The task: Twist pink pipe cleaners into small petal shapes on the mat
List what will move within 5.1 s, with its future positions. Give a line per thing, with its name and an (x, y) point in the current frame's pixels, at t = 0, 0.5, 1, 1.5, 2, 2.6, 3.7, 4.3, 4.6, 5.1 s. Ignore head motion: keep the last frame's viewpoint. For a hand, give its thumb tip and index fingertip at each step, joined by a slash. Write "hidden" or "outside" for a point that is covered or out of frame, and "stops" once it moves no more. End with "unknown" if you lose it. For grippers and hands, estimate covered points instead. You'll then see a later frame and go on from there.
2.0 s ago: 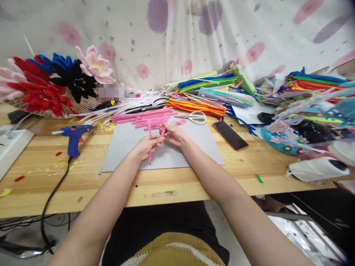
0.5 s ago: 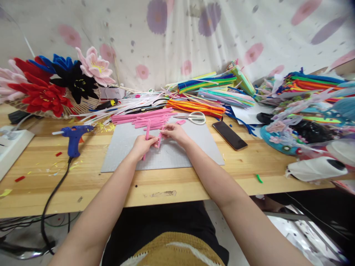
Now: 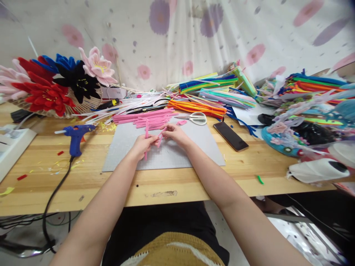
bunch of pink pipe cleaners: (147, 137) (147, 138) (148, 138) (151, 138) (152, 140) (153, 141) (156, 136) (155, 134) (151, 134) (149, 135)
few pink pipe cleaners: (161, 136) (160, 135) (163, 136) (168, 132) (165, 131) (163, 138) hidden hidden hidden hidden
left hand: (159, 137)/(159, 139) (159, 138)/(160, 140) (160, 136)/(159, 139) (152, 132)/(153, 135) (155, 134)/(154, 134) (154, 137)/(157, 133) (153, 127)/(152, 126) (149, 125)/(147, 126) (147, 125)/(144, 126) (143, 123)/(139, 125)
right hand: (162, 133)/(161, 129) (163, 134)/(160, 129) (162, 133)/(162, 128) (167, 124)/(170, 125) (165, 123)/(168, 124) (159, 130)/(158, 125) (153, 132)/(157, 135) (155, 135)/(158, 137) (154, 137)/(156, 140) (154, 138)/(155, 140)

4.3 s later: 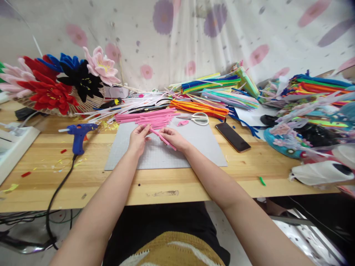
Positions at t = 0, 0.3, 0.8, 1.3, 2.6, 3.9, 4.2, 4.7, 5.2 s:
bunch of pink pipe cleaners: (158, 134) (153, 134) (151, 134) (148, 134) (145, 133) (154, 134) stops
left hand: (152, 125)/(149, 126) (149, 125)/(146, 125) (145, 123)/(141, 124) (140, 122)/(140, 125) (143, 123)/(144, 126) (157, 130)/(154, 133) stops
right hand: (157, 134)/(160, 137) (156, 137)/(158, 140) (156, 138)/(157, 140) (154, 135)/(158, 141) (147, 141)/(150, 147) (154, 136)/(156, 141) (154, 137)/(157, 140) (153, 139)/(157, 141) (154, 137)/(158, 141)

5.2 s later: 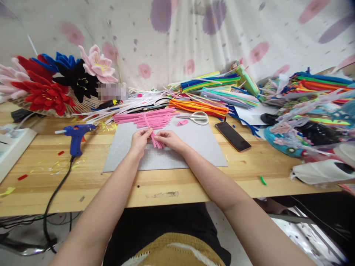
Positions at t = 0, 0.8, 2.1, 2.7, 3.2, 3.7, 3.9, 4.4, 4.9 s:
bunch of pink pipe cleaners: (151, 133) (153, 132) (150, 131) (150, 133) (149, 130) (152, 121) (151, 119) (150, 122) (158, 124)
left hand: (156, 128)/(152, 132) (158, 131)/(155, 129) (154, 129)/(149, 124) (153, 129)/(147, 123) (148, 120)/(149, 122) (146, 105)/(148, 107) (145, 106)/(145, 104) (145, 106)/(145, 104) (160, 121)/(159, 126)
right hand: (153, 137)/(157, 142) (155, 135)/(159, 142) (156, 134)/(159, 137) (150, 135)/(153, 142) (151, 132)/(154, 140) (153, 122)/(154, 131) (151, 118)/(153, 129) (150, 119)/(151, 130) (158, 126)/(157, 132)

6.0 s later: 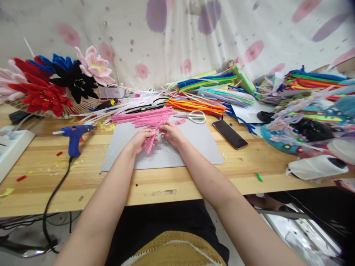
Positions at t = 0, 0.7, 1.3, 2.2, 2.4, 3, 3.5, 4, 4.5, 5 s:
bunch of pink pipe cleaners: (155, 134) (154, 131) (153, 133) (154, 130) (156, 125) (157, 129) (157, 129) (157, 126) (154, 123) (148, 127)
left hand: (156, 134)/(155, 134) (154, 131)/(154, 130) (154, 133)/(153, 130) (157, 129)/(156, 130) (157, 129)/(157, 131) (157, 127)/(159, 128) (158, 127)/(158, 128) (159, 128)/(159, 130) (159, 124)/(159, 125) (148, 119)/(150, 122)
right hand: (159, 127)/(162, 127) (160, 128)/(160, 126) (156, 129)/(156, 130) (155, 125)/(158, 127) (156, 125)/(159, 127) (161, 125)/(161, 122) (157, 125)/(161, 125) (158, 125)/(161, 126) (156, 121)/(159, 124) (149, 128)/(148, 130)

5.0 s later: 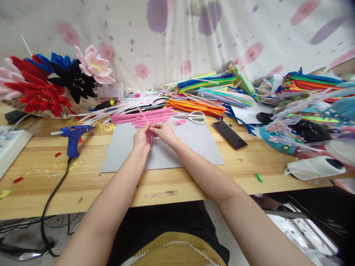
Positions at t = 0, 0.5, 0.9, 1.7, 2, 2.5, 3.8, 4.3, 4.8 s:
bunch of pink pipe cleaners: (148, 127) (149, 127) (154, 129) (159, 128) (154, 131) (153, 133) (153, 133) (150, 132) (153, 133)
left hand: (148, 119)/(150, 122) (141, 118)/(143, 116) (151, 129)/(153, 128) (157, 135)/(160, 128) (152, 128)/(151, 133) (154, 132)/(152, 136) (152, 122)/(152, 131) (147, 123)/(146, 129) (152, 126)/(150, 129)
right hand: (149, 129)/(148, 131) (152, 128)/(151, 132) (158, 128)/(156, 129) (160, 125)/(159, 128) (154, 129)/(154, 135) (152, 134)/(154, 139) (148, 129)/(152, 137) (149, 131)/(153, 138) (151, 129)/(151, 136)

